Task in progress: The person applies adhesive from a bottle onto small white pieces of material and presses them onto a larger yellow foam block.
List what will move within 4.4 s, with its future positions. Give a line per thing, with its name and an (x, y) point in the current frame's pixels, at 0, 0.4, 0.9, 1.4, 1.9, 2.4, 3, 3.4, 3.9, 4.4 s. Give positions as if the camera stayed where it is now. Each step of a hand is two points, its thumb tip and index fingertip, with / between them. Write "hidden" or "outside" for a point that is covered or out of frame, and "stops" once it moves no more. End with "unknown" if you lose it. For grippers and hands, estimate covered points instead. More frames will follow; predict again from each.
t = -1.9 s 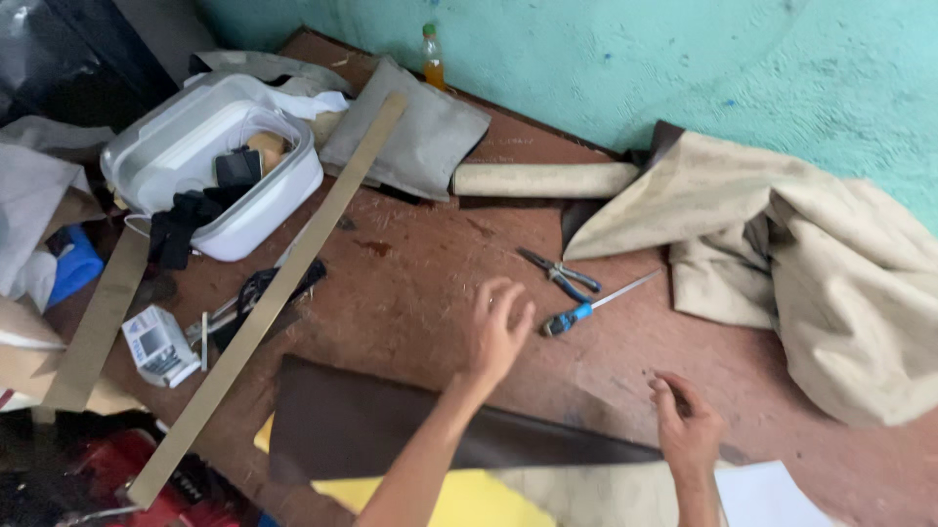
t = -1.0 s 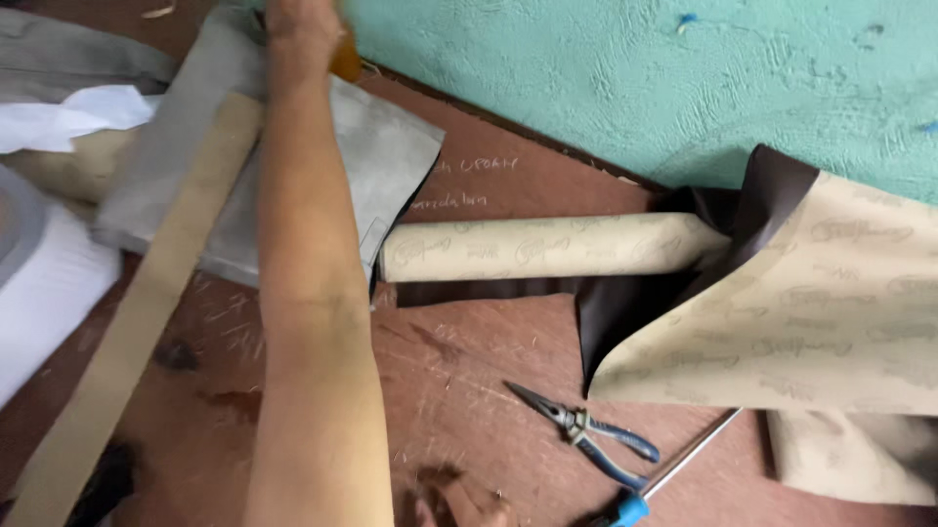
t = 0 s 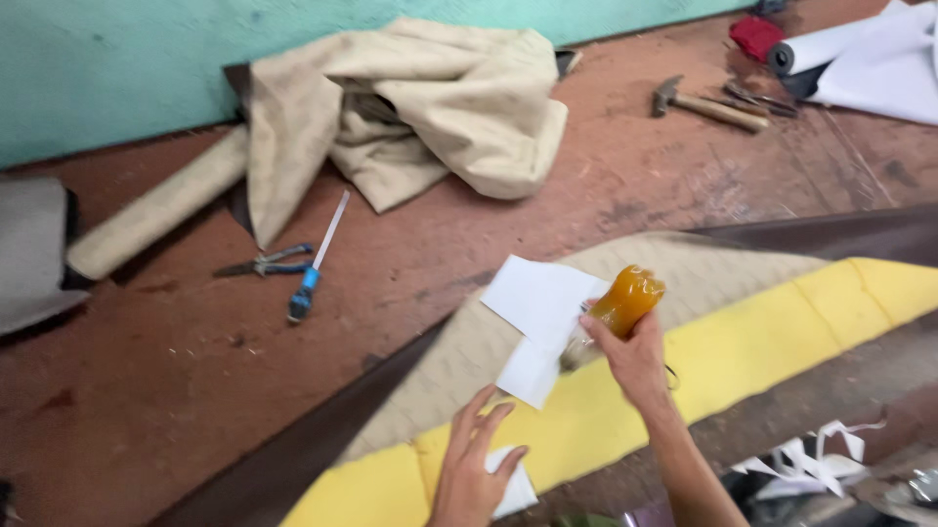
amber glue bottle with green cap: (616, 310) (747, 298) (745, 295) (716, 301) (721, 374) (728, 389) (733, 385) (703, 386) (655, 364) (655, 375)
left hand: (516, 451)/(502, 409) (515, 479)/(508, 455) (577, 477)/(565, 458) (637, 450)/(617, 428) (673, 416)/(665, 375) (687, 424)/(660, 384) (691, 424)/(678, 389) (702, 431)/(683, 398) (674, 397)/(661, 392) (662, 409)/(664, 398)
right hand: (587, 318)/(593, 295) (683, 306)/(692, 277) (723, 267)/(695, 255) (709, 257)/(671, 256) (662, 290)/(618, 310) (666, 304)/(620, 323) (672, 310)/(627, 327) (653, 307)/(613, 330) (619, 283)/(579, 313) (616, 284)/(581, 315)

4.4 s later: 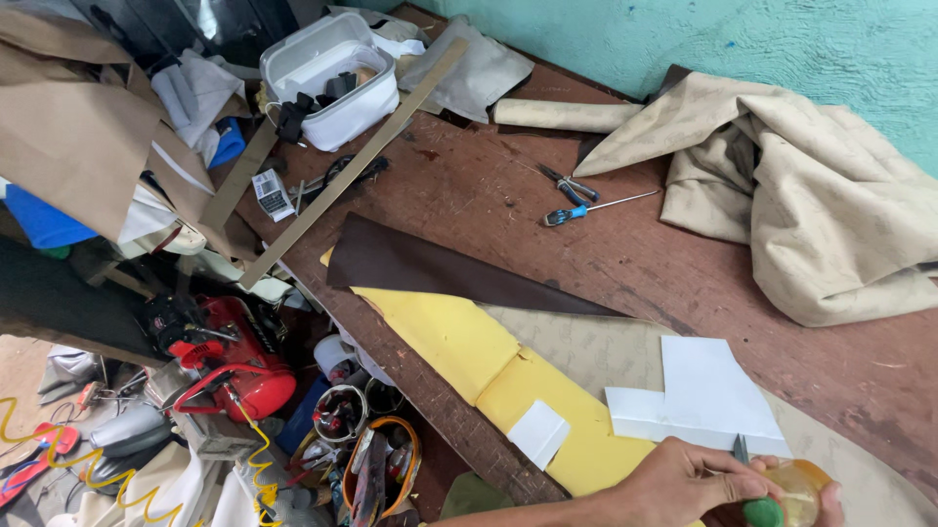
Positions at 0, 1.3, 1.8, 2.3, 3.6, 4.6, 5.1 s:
amber glue bottle with green cap: (786, 496) (798, 526) (786, 525) outside stops
left hand: (759, 496)/(771, 500) outside/(769, 511) (758, 504)/(757, 510) outside/(774, 513) (750, 507)/(765, 514) (747, 502)/(775, 516) (750, 517)/(776, 521)
right hand: (845, 478)/(770, 462) (852, 525)/(782, 495) outside/(773, 499) outside/(802, 507) outside/(799, 518) outside/(786, 516) outside/(795, 514)

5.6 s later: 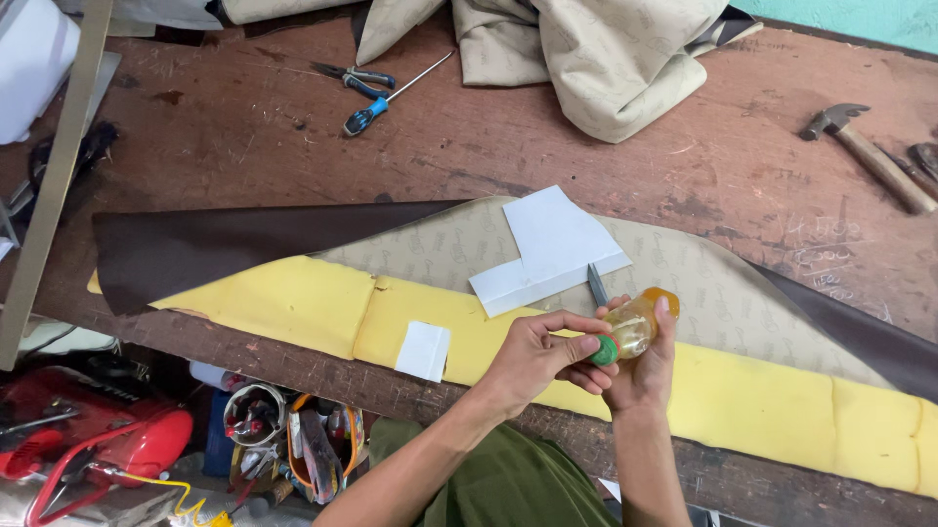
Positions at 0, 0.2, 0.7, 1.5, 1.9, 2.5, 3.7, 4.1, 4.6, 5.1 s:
left hand: (593, 337)/(610, 328) (597, 357)/(613, 324) (599, 347)/(615, 319) (608, 348)/(615, 315) (594, 329)/(624, 320) (593, 333)/(616, 321) (612, 363)/(621, 317) (604, 351)/(620, 316) (600, 331)/(618, 317) (594, 321)/(610, 328)
right hand: (669, 300)/(624, 303) (676, 299)/(629, 302) (680, 300)/(639, 301) (685, 303)/(636, 301) (689, 303)/(640, 302) (686, 303)/(640, 304) (685, 297)/(632, 300) (681, 298)/(632, 300) (670, 300)/(614, 303) (660, 302)/(611, 309)

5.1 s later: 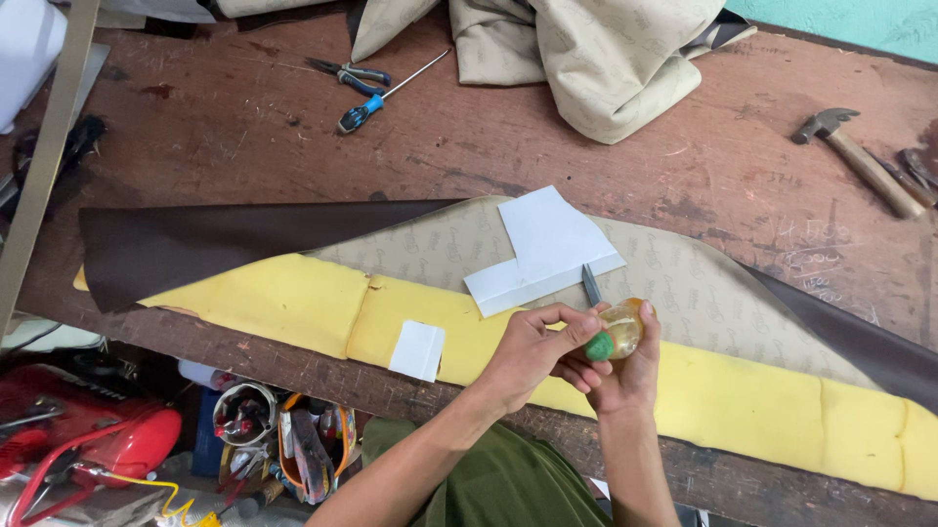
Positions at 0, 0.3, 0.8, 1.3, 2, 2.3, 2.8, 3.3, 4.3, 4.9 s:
left hand: (586, 321)/(602, 328) (592, 341)/(607, 330) (602, 377)/(609, 334) (601, 367)/(621, 337) (594, 382)/(622, 340) (597, 382)/(625, 349) (607, 387)/(613, 350) (617, 375)/(612, 343) (599, 373)/(628, 330) (599, 387)/(630, 352)
right hand: (651, 303)/(603, 309) (652, 303)/(604, 309) (646, 303)/(599, 309) (642, 303)/(591, 316) (639, 306)/(590, 317) (633, 308)/(586, 322) (624, 304)/(582, 319) (633, 307)/(593, 315) (646, 306)/(601, 314) (636, 317)/(587, 334)

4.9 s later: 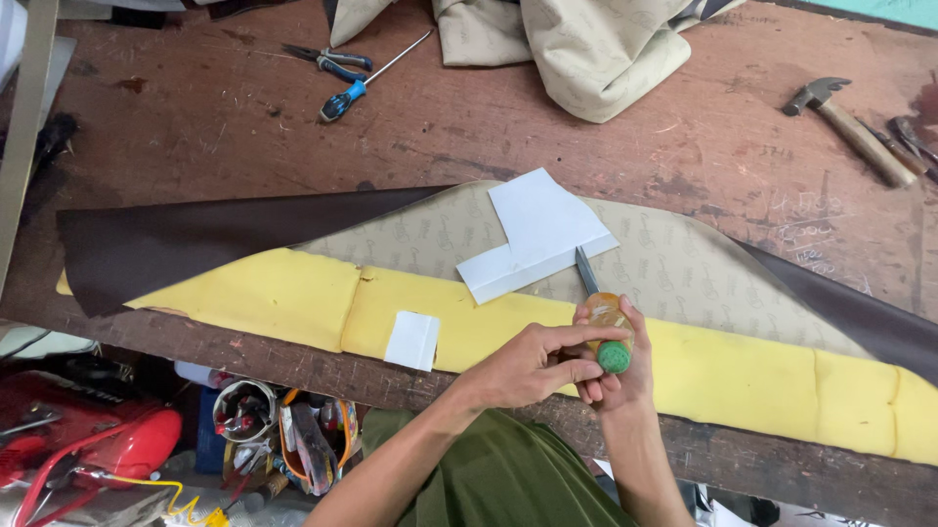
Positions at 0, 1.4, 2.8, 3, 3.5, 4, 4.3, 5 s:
amber glue bottle with green cap: (607, 328) (591, 326) (621, 331) (615, 331) (614, 327) (623, 333) (626, 333) (616, 335)
left hand: (594, 370)/(625, 333) (611, 374)/(593, 343) (607, 380)/(628, 342) (611, 379)/(623, 343) (624, 380)/(612, 340) (607, 374)/(629, 334) (613, 393)/(632, 329) (605, 376)/(622, 339)
right hand: (630, 297)/(582, 316) (611, 291)/(577, 299) (644, 303)/(599, 318) (638, 304)/(593, 320) (638, 300)/(608, 307) (649, 305)/(612, 312) (650, 305)/(622, 306) (640, 309)/(607, 315)

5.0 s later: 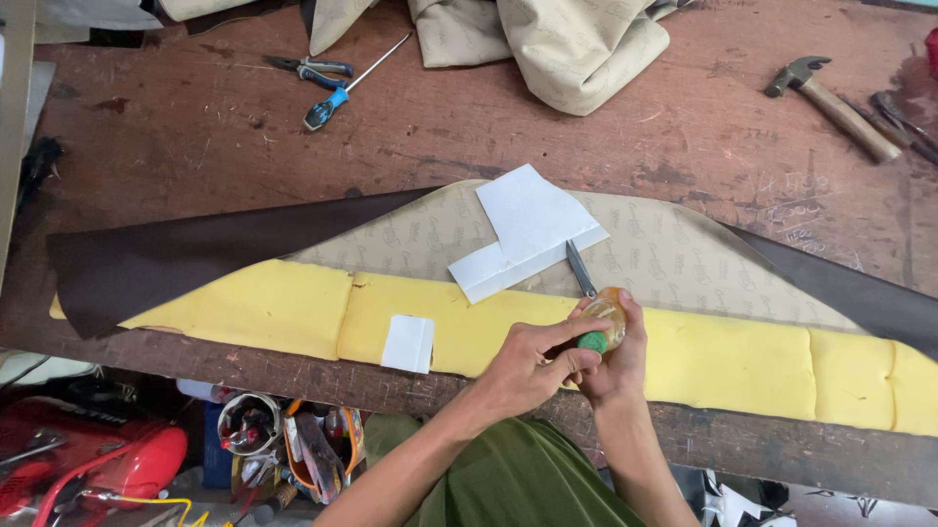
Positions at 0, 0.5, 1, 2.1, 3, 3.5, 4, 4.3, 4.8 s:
amber glue bottle with green cap: (602, 321) (592, 325) (599, 325) (592, 323) (605, 331) (607, 334) (620, 346) (619, 333) (622, 344)
left hand: (592, 361)/(607, 324) (586, 335)/(597, 326) (593, 363)/(607, 328) (591, 339)/(596, 318) (584, 333)/(586, 322) (529, 297)/(528, 316) (315, 450)/(311, 431) (361, 402)/(362, 395) (330, 436)/(326, 422)
right hand: (626, 294)/(594, 301) (615, 298)/(578, 310) (622, 298)/(587, 307) (619, 292)/(582, 304) (628, 307)/(612, 310) (630, 312)/(617, 315) (638, 322)/(630, 324) (639, 310)/(625, 311) (641, 322)/(630, 323)

